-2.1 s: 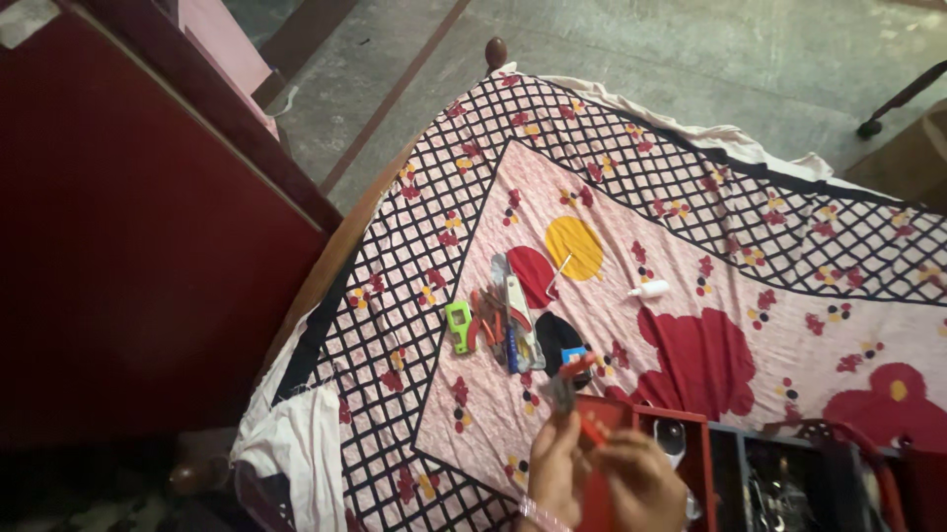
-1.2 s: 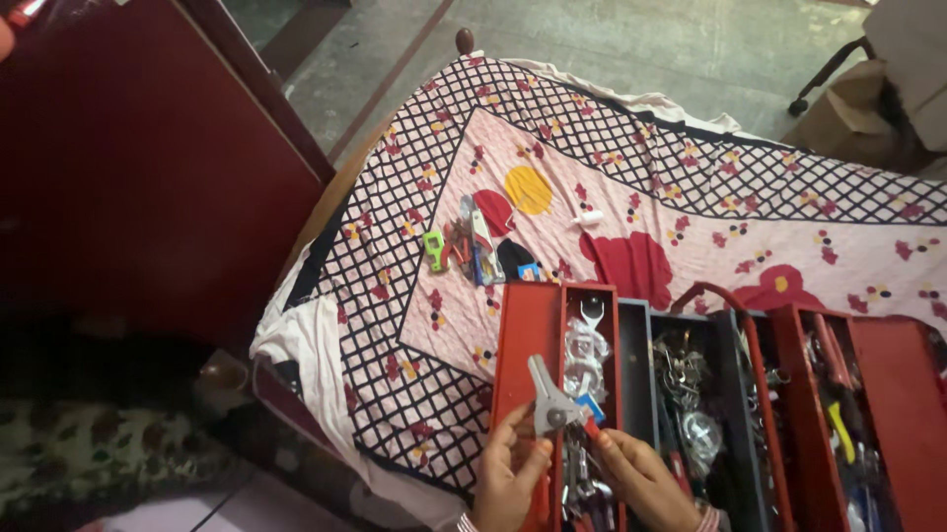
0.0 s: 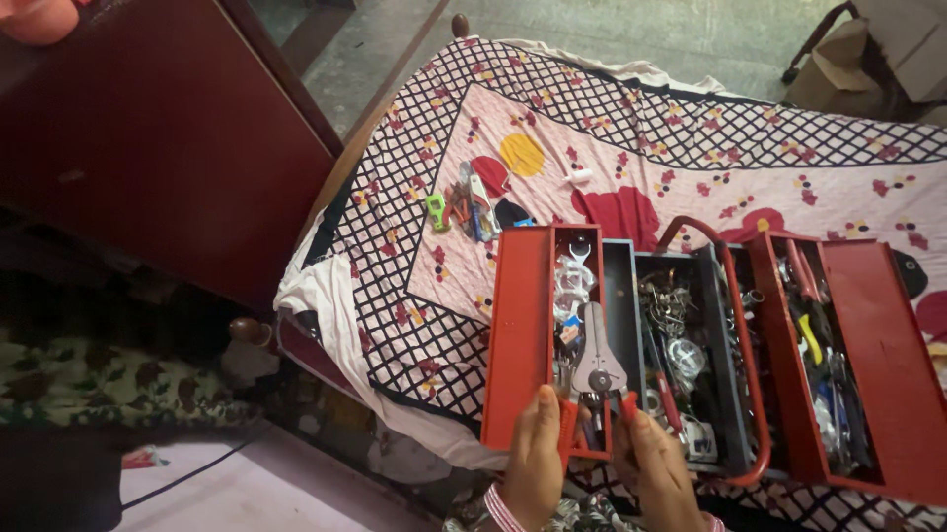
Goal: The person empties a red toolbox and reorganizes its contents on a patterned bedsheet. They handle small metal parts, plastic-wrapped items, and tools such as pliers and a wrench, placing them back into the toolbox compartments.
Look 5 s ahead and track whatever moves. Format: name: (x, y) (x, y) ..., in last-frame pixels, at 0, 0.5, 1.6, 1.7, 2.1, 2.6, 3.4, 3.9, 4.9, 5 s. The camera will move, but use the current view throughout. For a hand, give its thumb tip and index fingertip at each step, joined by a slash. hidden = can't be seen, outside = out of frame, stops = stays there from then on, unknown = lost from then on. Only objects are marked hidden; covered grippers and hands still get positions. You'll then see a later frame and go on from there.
red-handled wire stripper: (599, 380) (612, 380) (631, 397) (627, 404) (622, 413) (598, 398) (584, 405) stops
left hand: (540, 390)/(582, 418) (571, 400)/(602, 405) (602, 398)/(588, 365) (599, 384)/(589, 348) (607, 380)/(606, 348) (574, 375)/(580, 349) (530, 375)/(539, 335) (526, 382)/(531, 337) (530, 387)/(534, 344) (530, 388)/(534, 344)
right hand: (641, 416)/(618, 439) (650, 423)/(629, 447) (683, 430)/(650, 453) (679, 433)/(646, 454) (659, 454)/(630, 462) (631, 444)/(619, 445) (579, 470)/(625, 382) (586, 464)/(629, 387) (579, 469)/(624, 381) (579, 467)/(623, 378)

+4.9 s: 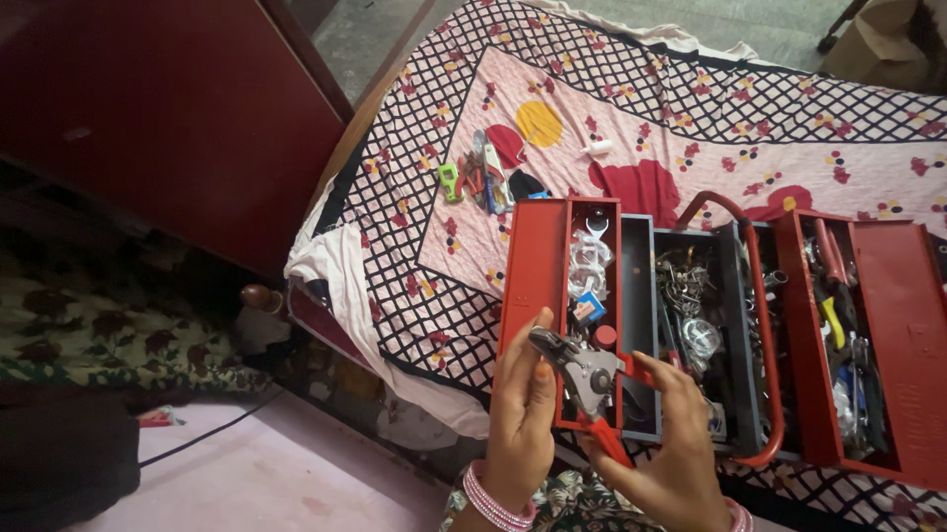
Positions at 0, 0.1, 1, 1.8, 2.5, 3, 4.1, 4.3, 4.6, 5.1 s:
red-handled wire stripper: (598, 381) (597, 381) (589, 375) (603, 361) (630, 364) (638, 352) (646, 377) (649, 382) (652, 385) (658, 384)
left hand: (544, 363)/(549, 318) (544, 363)/(548, 319) (539, 356)/(543, 314) (550, 340)/(560, 306) (564, 348)/(575, 315) (600, 373)/(614, 351) (702, 446)/(698, 378) (701, 453)/(695, 389) (706, 456)/(696, 393) (717, 462)/(711, 392)
right hand: (590, 445)/(641, 359) (590, 443)/(639, 356) (580, 437)/(626, 353) (603, 420)/(635, 346) (635, 415)/(669, 357) (654, 404)/(687, 353) (664, 423)/(691, 368) (669, 432)/(695, 373) (665, 439)/(695, 373) (661, 440)/(689, 358)

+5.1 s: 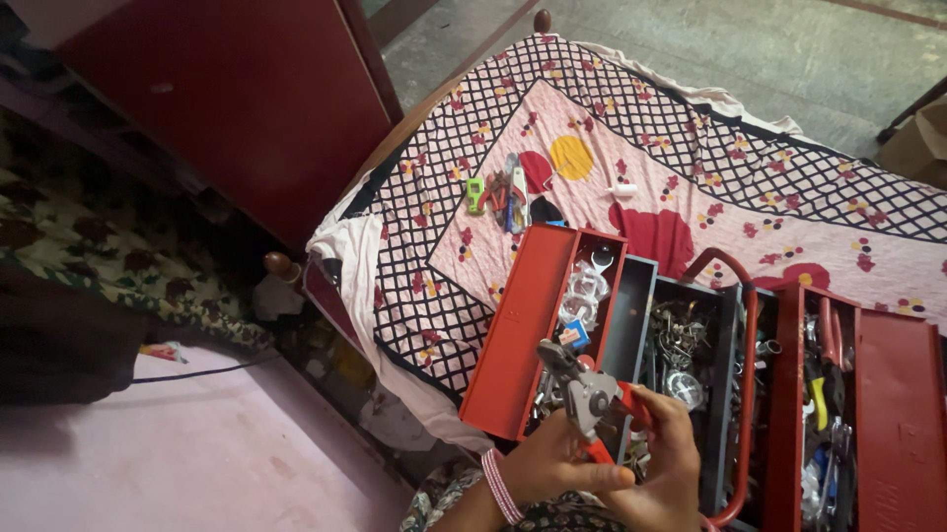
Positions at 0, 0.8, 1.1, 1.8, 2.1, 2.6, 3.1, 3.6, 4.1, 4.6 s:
red-handled wire stripper: (596, 402) (590, 392) (586, 390) (559, 401) (564, 400) (569, 393) (573, 389) (570, 386) (564, 385) (555, 392)
left hand: (626, 480)/(644, 420) (624, 464)/(630, 389) (627, 460)/(631, 410) (621, 448)/(617, 415) (623, 450)/(622, 410) (616, 458)/(613, 389) (620, 463)/(629, 396) (613, 449)/(621, 397) (611, 434)/(612, 397) (597, 423)/(592, 401)
right hand: (589, 457)/(633, 386) (585, 452)/(628, 377) (589, 452)/(622, 383) (595, 453)/(615, 410) (586, 455)/(617, 403) (580, 456)/(622, 391) (583, 455)/(623, 389) (588, 455)/(620, 384) (575, 451)/(613, 373) (569, 453)/(589, 384)

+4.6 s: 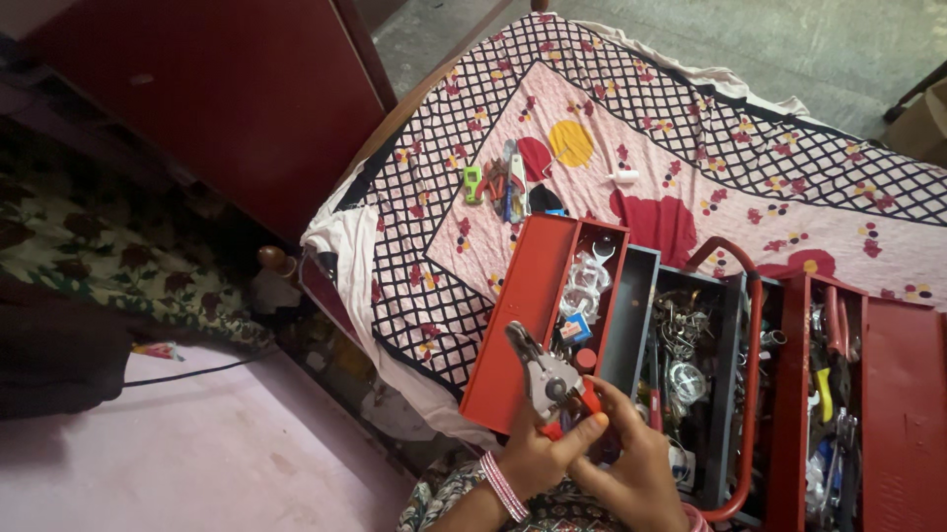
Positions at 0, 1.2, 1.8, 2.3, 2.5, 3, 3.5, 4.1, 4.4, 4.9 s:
red-handled wire stripper: (556, 389) (548, 392) (554, 391) (560, 382) (560, 380) (563, 378) (563, 371) (606, 360) (645, 374) (618, 364)
left hand: (599, 421)/(594, 398) (592, 414)/(586, 400) (591, 423)/(588, 401) (591, 425)/(594, 392) (592, 423)/(590, 387) (594, 407)/(596, 389) (595, 398)/(603, 398) (584, 405)/(592, 397) (586, 409)/(577, 390) (602, 418)/(597, 402)
right hand: (570, 450)/(590, 379) (566, 446)/(579, 379) (565, 450)/(583, 378) (566, 446)/(596, 374) (567, 447)/(595, 375) (571, 434)/(583, 373) (591, 410)/(587, 375) (628, 403)/(629, 382) (666, 407)/(672, 385) (629, 385)/(636, 367)

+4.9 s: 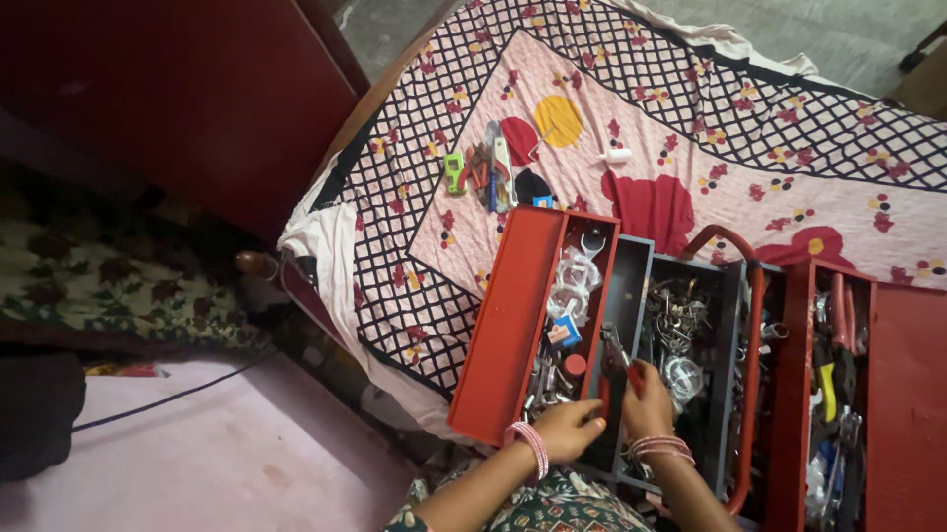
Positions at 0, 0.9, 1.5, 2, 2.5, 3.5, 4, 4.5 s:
small blue matchbox: (543, 202) (543, 202) (543, 202) (543, 202) (543, 202) (559, 222) (559, 188) (620, 244)
left hand: (600, 425)/(596, 405) (588, 390)/(591, 380) (578, 387)/(581, 377) (574, 382)/(576, 374) (509, 296)/(520, 291) (523, 237)/(528, 223) (511, 226)/(516, 209) (520, 280)/(531, 261)
right hand: (631, 381)/(637, 361) (614, 389)/(618, 373) (616, 378)/(617, 371) (613, 386)/(614, 380) (616, 345)/(627, 326) (543, 246)/(548, 220) (545, 188)/(560, 186) (612, 259)/(631, 238)

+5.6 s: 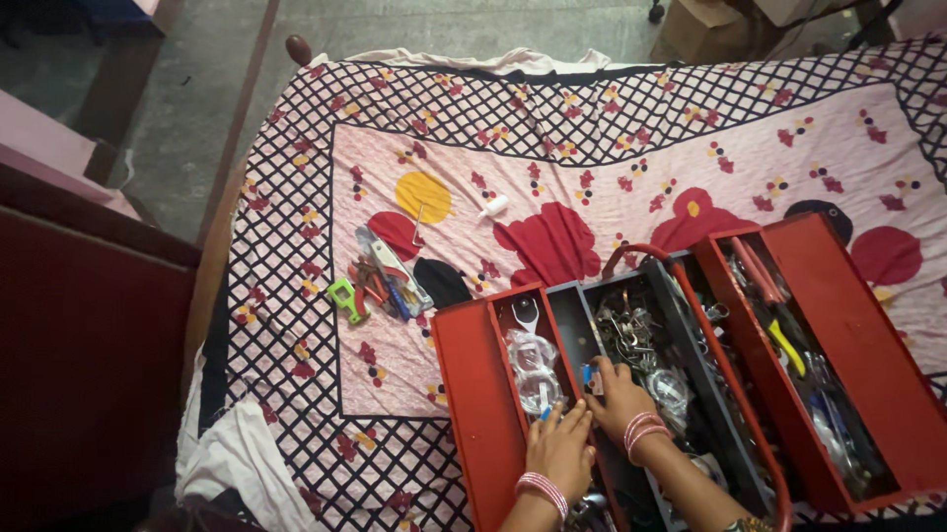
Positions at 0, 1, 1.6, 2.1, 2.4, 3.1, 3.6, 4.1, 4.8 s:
small white glue bottle: (494, 207) (494, 207) (485, 226) (479, 257) (484, 287) (575, 334) (576, 362) hidden hidden
left hand: (590, 452)/(586, 411) (491, 293)/(484, 268) (492, 285)/(467, 258) (482, 276)/(463, 248) (485, 310)/(467, 279) (557, 390)/(549, 349) (595, 427)/(589, 386) (564, 426)/(556, 385) (453, 368)/(442, 339)
right hand: (587, 393)/(599, 360) (501, 253)/(500, 239) (496, 240)/(483, 220) (476, 269)/(481, 254) (490, 285)/(482, 281) (575, 343)/(577, 314) (590, 362)/(587, 351) (578, 370)/(569, 360) (469, 334)/(464, 328)

